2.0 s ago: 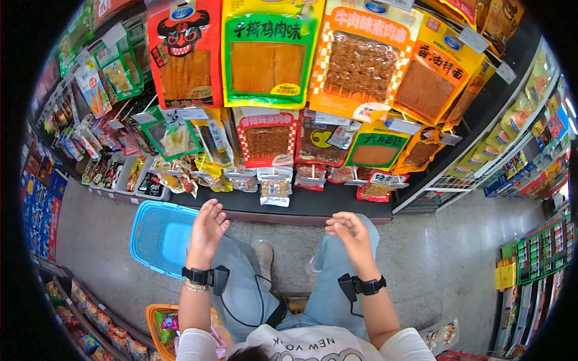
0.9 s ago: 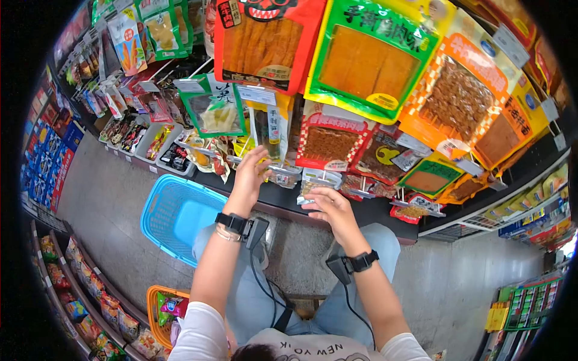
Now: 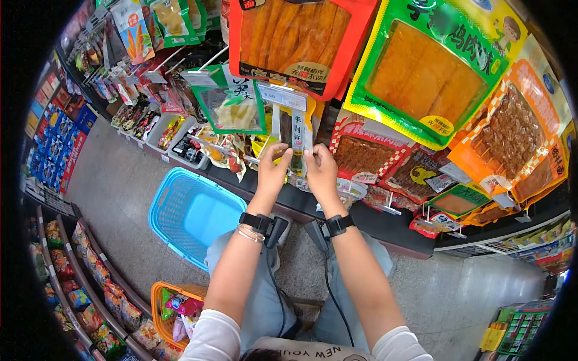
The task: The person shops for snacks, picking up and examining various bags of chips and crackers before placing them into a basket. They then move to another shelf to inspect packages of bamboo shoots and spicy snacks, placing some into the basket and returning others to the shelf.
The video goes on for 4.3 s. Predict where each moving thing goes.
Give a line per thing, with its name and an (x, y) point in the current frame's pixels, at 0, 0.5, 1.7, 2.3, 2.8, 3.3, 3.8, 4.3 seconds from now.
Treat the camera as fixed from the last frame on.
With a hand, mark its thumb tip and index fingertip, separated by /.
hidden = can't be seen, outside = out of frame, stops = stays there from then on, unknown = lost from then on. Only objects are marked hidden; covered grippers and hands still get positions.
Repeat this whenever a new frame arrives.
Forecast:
yellow bamboo shoot packet: (294, 132) (286, 154) (322, 204) (326, 191) (322, 192) (321, 196) (323, 198) (318, 205)
left hand: (290, 151)/(286, 147) (273, 159)/(272, 155) (309, 206)/(314, 203) (311, 201)/(313, 197) (307, 202)/(307, 198) (318, 205)/(315, 197) stops
right hand: (306, 152)/(307, 154) (304, 161)/(305, 165) (322, 227)/(321, 214) (329, 224)/(327, 211) (323, 223)/(322, 211) (319, 226)/(319, 213) stops

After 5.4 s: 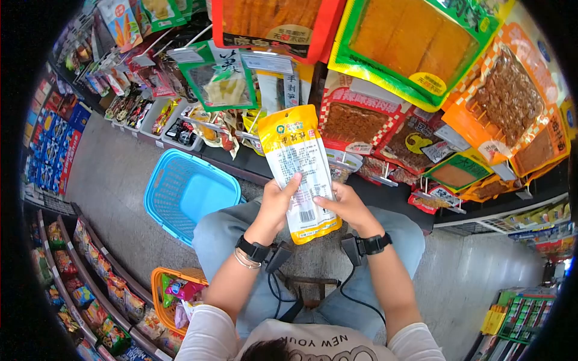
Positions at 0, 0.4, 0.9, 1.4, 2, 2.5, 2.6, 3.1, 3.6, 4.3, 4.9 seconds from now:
yellow bamboo shoot packet: (300, 174) (302, 172) (297, 172) (236, 254) hidden (117, 326) (139, 276) (215, 198) (242, 185) (234, 242) (236, 236)
blue plastic shopping basket: (191, 198) (191, 198) (191, 198) (191, 198) (191, 198) (191, 198) (191, 198) (191, 198) (192, 201) (222, 225) (222, 225)
left hand: (298, 175)/(305, 173) (300, 176)/(301, 171) (293, 178)/(295, 170) (224, 230)/(234, 215) (98, 289)/(109, 256) (121, 272)/(134, 243) (142, 253)/(152, 232) (196, 210)/(208, 205) (225, 216)/(230, 216) (193, 226)/(224, 223) (234, 231)/(238, 230)
right hand: (316, 198)/(312, 184) (316, 197)/(313, 190) (316, 188)/(310, 181) (272, 256)/(261, 241) (169, 317)/(161, 295) (180, 280)/(171, 261) (197, 253)/(192, 236) (232, 219)/(230, 209) (251, 210)/(251, 198) (238, 223)/(234, 219) (256, 227)/(250, 224)

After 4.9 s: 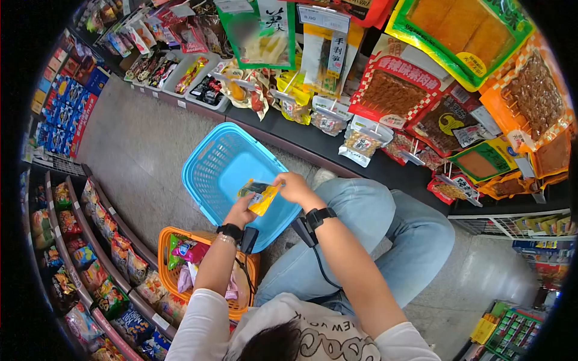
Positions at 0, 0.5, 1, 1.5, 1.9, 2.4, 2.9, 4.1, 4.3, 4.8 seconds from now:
yellow bamboo shoot packet: (258, 196) (270, 201) (271, 209) stops
yellow bamboo shoot packet: (327, 58) (327, 58) (327, 58) (327, 58) (325, 57) (315, 70) (285, 126) (264, 164) (266, 161) (264, 158)
left hand: (254, 192)/(258, 192) (271, 204)/(270, 204) (254, 173)/(254, 170) (307, 77)/(298, 65) (319, 63)/(307, 54) (290, 70)/(298, 76) (261, 126)/(270, 129) (268, 178)/(268, 171) (268, 176)/(267, 170) (266, 174)/(266, 167)
right hand: (281, 188)/(275, 184) (280, 176)/(276, 173) (286, 144)/(286, 137) (329, 91)/(355, 79) (337, 87)/(351, 76) (328, 90)/(336, 78) (299, 139)/(296, 134) (277, 181)/(273, 172) stops

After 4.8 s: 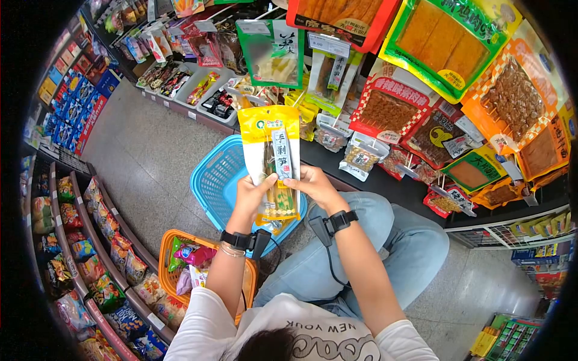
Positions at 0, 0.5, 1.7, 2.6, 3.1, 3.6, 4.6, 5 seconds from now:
yellow bamboo shoot packet: (274, 163) (277, 160) (294, 150) (278, 159) (276, 160) (280, 158) (285, 151) (286, 150)
right hand: (285, 182)/(281, 175) (286, 183)/(283, 177) (290, 172)/(291, 168) (284, 185)/(282, 173) (282, 185)/(281, 173) (280, 186)/(278, 172) (284, 182)/(282, 167) (283, 181)/(283, 166)

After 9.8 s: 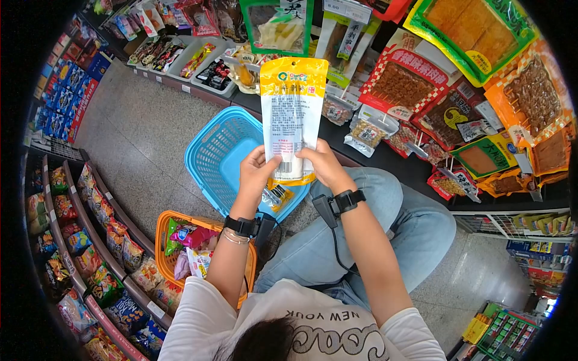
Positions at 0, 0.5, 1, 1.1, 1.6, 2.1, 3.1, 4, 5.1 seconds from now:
yellow bamboo shoot packet: (292, 121) (287, 124) (284, 122) (285, 122) (257, 142) (251, 167) (270, 182) stops
light green bamboo shoot packet: (345, 45) (345, 45) (345, 45) (345, 45) (345, 45) (345, 45) (345, 45) (346, 47) (329, 92)
left hand: (279, 157)/(277, 146) (282, 159)/(280, 153) (280, 159)/(279, 153) (280, 159)/(278, 153) (249, 142)/(254, 139) (244, 167)/(245, 167) (256, 126)/(263, 131) (336, 44)/(320, 36) (300, 89)/(306, 91)
right hand: (297, 153)/(289, 139) (288, 152)/(285, 140) (286, 149)/(285, 138) (286, 149)/(285, 138) (269, 165)/(268, 157) (279, 135)/(279, 133) (296, 113)/(295, 110) (352, 93)/(352, 84) (325, 127)/(322, 122)

